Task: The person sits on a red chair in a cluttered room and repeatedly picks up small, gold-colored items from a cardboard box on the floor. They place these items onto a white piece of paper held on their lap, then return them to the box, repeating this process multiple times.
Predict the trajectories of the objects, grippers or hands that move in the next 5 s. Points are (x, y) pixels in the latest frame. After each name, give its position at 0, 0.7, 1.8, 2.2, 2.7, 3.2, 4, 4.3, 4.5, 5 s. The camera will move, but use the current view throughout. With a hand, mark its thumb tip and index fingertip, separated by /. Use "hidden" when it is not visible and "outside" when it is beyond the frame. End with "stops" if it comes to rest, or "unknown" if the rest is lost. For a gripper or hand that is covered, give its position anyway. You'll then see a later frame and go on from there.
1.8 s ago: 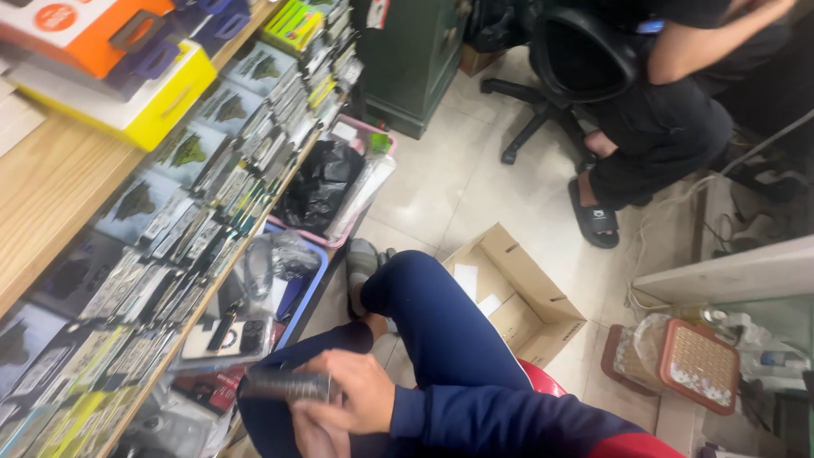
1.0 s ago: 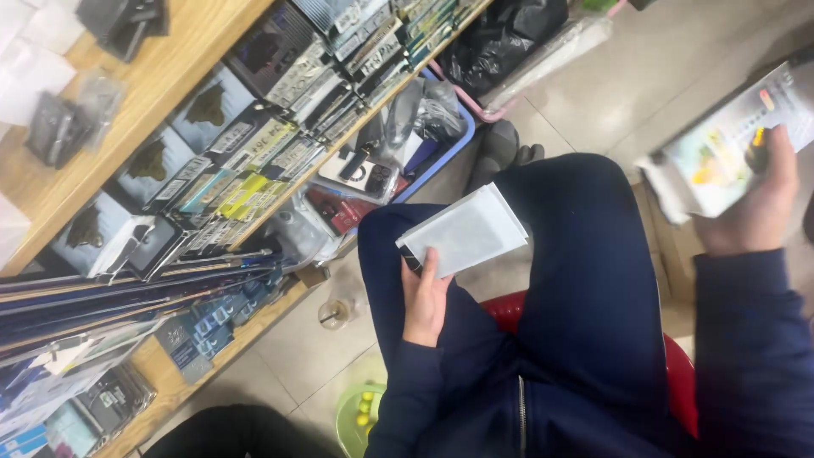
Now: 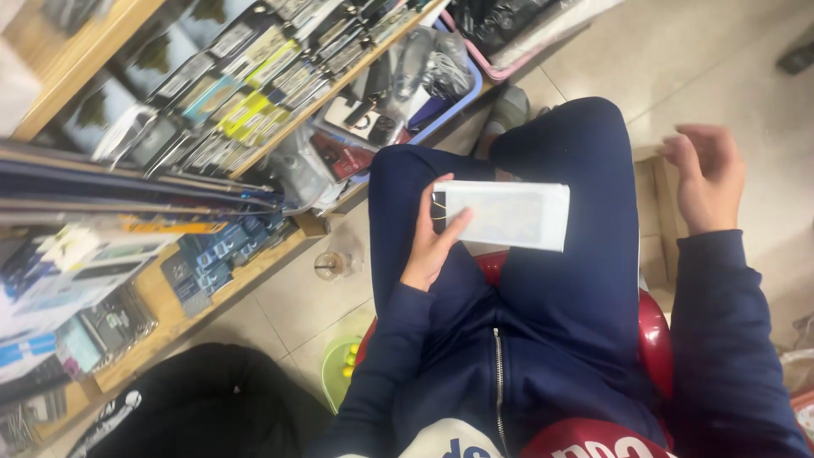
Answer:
stack of white paper sleeves: (502, 215) (473, 242) (472, 249) (468, 249) (461, 256) (458, 254) stops
black and gold screen protector: (439, 210) (444, 193) (489, 167) (516, 153) (483, 188) (474, 183) (474, 183) (477, 186) (481, 196) (473, 190)
left hand: (469, 212)/(452, 179) (464, 215)/(468, 205) (481, 233)/(479, 224) (473, 228)/(474, 221) (455, 219)/(464, 222) (449, 216)/(461, 219) stops
right hand: (675, 146)/(674, 144) (466, 199)/(473, 184) (510, 161)/(504, 164) (549, 144)/(543, 153) (506, 177)/(527, 143) (472, 214)/(460, 182) (467, 218)/(465, 176) (472, 212)/(460, 182) (484, 199)/(487, 154) (489, 187)/(499, 143)

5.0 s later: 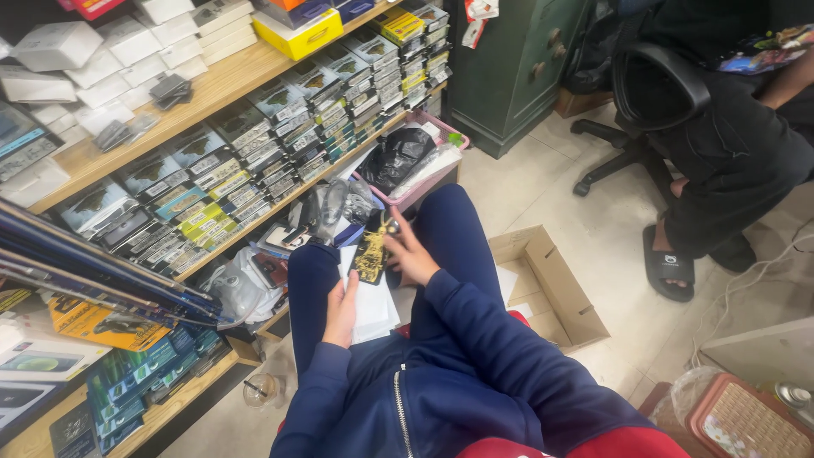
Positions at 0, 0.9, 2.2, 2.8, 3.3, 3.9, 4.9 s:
black and gold screen protector: (373, 247) (376, 241) (358, 239) (377, 245) (385, 248) (385, 248) (405, 222)
right hand: (380, 239)/(385, 215) (361, 275)/(348, 266) (361, 276)/(353, 279) (366, 250)/(361, 233) (385, 232)/(394, 204) (375, 243)/(376, 239) (406, 220)/(404, 223)

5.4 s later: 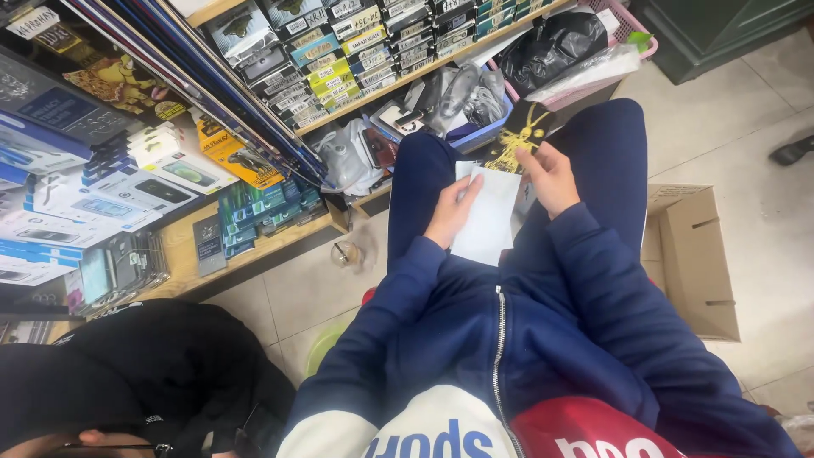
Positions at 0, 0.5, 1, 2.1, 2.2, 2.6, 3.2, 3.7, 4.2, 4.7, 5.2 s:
black and gold screen protector: (519, 141) (505, 159) hidden hidden hidden hidden hidden hidden hidden hidden hidden
white paper sleeve: (486, 216) (483, 218) (551, 145) hidden hidden hidden hidden hidden hidden hidden hidden
black and gold screen protector: hidden hidden hidden hidden hidden hidden hidden (536, 153) (559, 128) (513, 156) (510, 160)
left hand: (487, 179)/(490, 177) (486, 178)/(486, 177) (463, 174)/(480, 177) (479, 180)/(496, 184) (478, 184)/(493, 182) (486, 191)/(490, 171) (498, 187)/(495, 180) (506, 200)/(501, 189) (491, 184)/(487, 178) stops
right hand: (512, 148)/(512, 146) (513, 159)/(515, 137) (581, 132)/(597, 111) (646, 285)/(645, 288) (654, 256)/(658, 257) (563, 133)/(559, 131) (522, 150)/(518, 156) (546, 136)/(543, 137) (585, 125)/(574, 127) (528, 147)/(531, 119) (526, 144)/(534, 114)

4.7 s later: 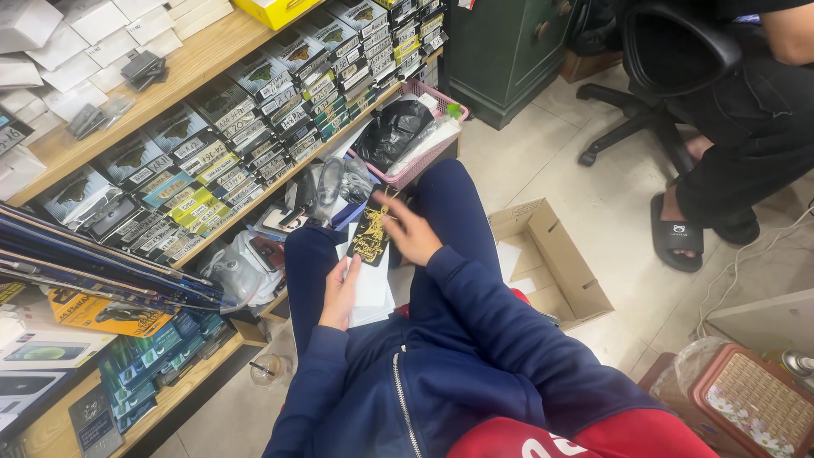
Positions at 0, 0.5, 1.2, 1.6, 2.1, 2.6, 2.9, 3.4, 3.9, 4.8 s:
stack of white paper sleeves: (369, 282) (369, 284) (365, 287) (366, 286) (369, 281) (362, 279) (367, 280) (307, 339) (166, 448) (375, 270)
black and gold screen protector: (374, 226) (375, 230) (372, 225) (370, 224) (376, 226) (361, 219) (375, 225) (328, 272) (199, 367) (359, 212)
left hand: (361, 255)/(365, 248) (362, 256)/(367, 250) (356, 256)/(360, 249) (357, 255)/(360, 249) (361, 255)/(363, 251) (351, 252)/(357, 247) (362, 256)/(366, 250) (313, 309)/(315, 306) (172, 410)/(184, 407) (353, 249)/(356, 248)
right hand: (380, 218)/(374, 195) (381, 214)/(380, 189) (360, 254)/(348, 243) (378, 222)/(379, 196) (385, 215)/(387, 189) (369, 235)/(362, 225) (369, 234)/(366, 210) (374, 280)/(345, 270) (368, 283)/(340, 280) (351, 247)/(341, 240)

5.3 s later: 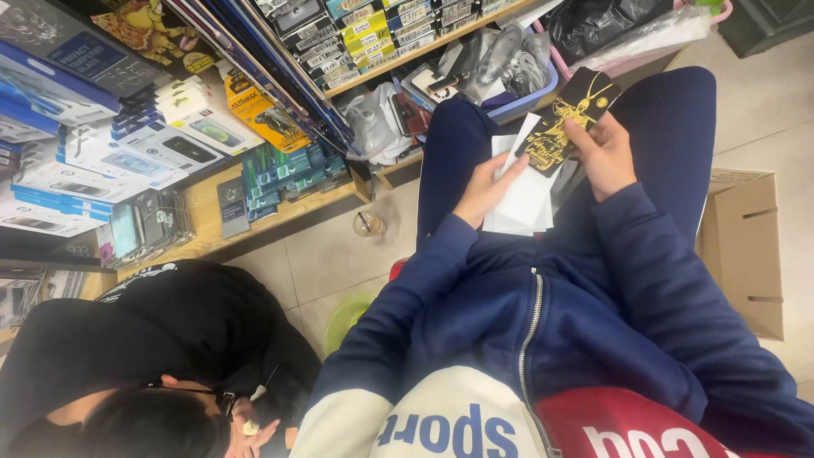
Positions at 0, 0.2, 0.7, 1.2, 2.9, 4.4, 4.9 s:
black and gold screen protector: (567, 122) (551, 136) (587, 106) (562, 120) hidden hidden hidden
left hand: (524, 158)/(533, 158) (514, 151)/(526, 157) (522, 159)/(531, 164) (529, 155)/(529, 158) (524, 171)/(536, 161) (549, 180)/(541, 168) (535, 170)/(528, 162)
right hand: (566, 123)/(566, 112) (556, 131)/(550, 131) (593, 107)/(594, 106) (558, 125)/(565, 108) (695, 279)/(689, 286) (557, 142)/(560, 145) (606, 105)/(602, 126)

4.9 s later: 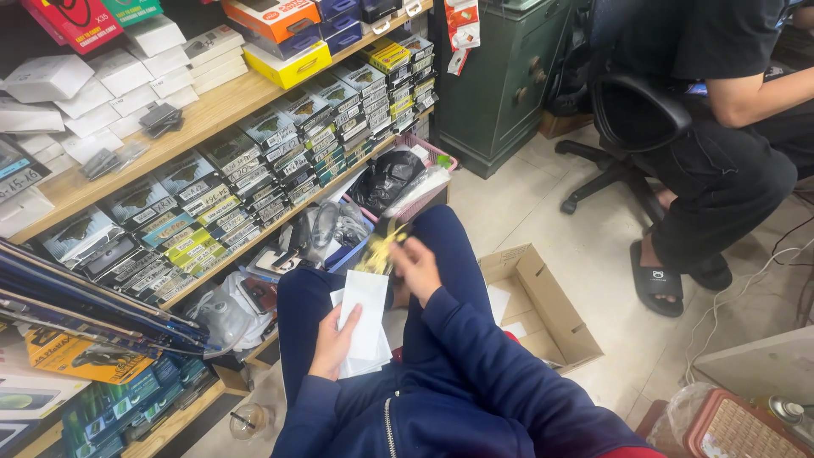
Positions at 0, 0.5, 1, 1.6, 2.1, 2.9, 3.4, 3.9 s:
black and gold screen protector: (383, 249) (370, 273) (365, 270) (370, 275) (371, 275) (347, 269) (369, 276) (372, 275)
left hand: (362, 306)/(359, 300) (354, 305)/(361, 302) (348, 303)/(355, 297) (352, 306)/(361, 301) (351, 306)/(361, 300) (334, 302)/(343, 297) (349, 305)/(358, 302) (351, 305)/(360, 303)
right hand: (388, 245)/(394, 258) (378, 264)/(382, 247) (361, 299)/(343, 289) (369, 279)/(359, 258) (368, 280)/(358, 262) (362, 305)/(343, 295) (372, 273)/(370, 246) (376, 265)/(375, 238)

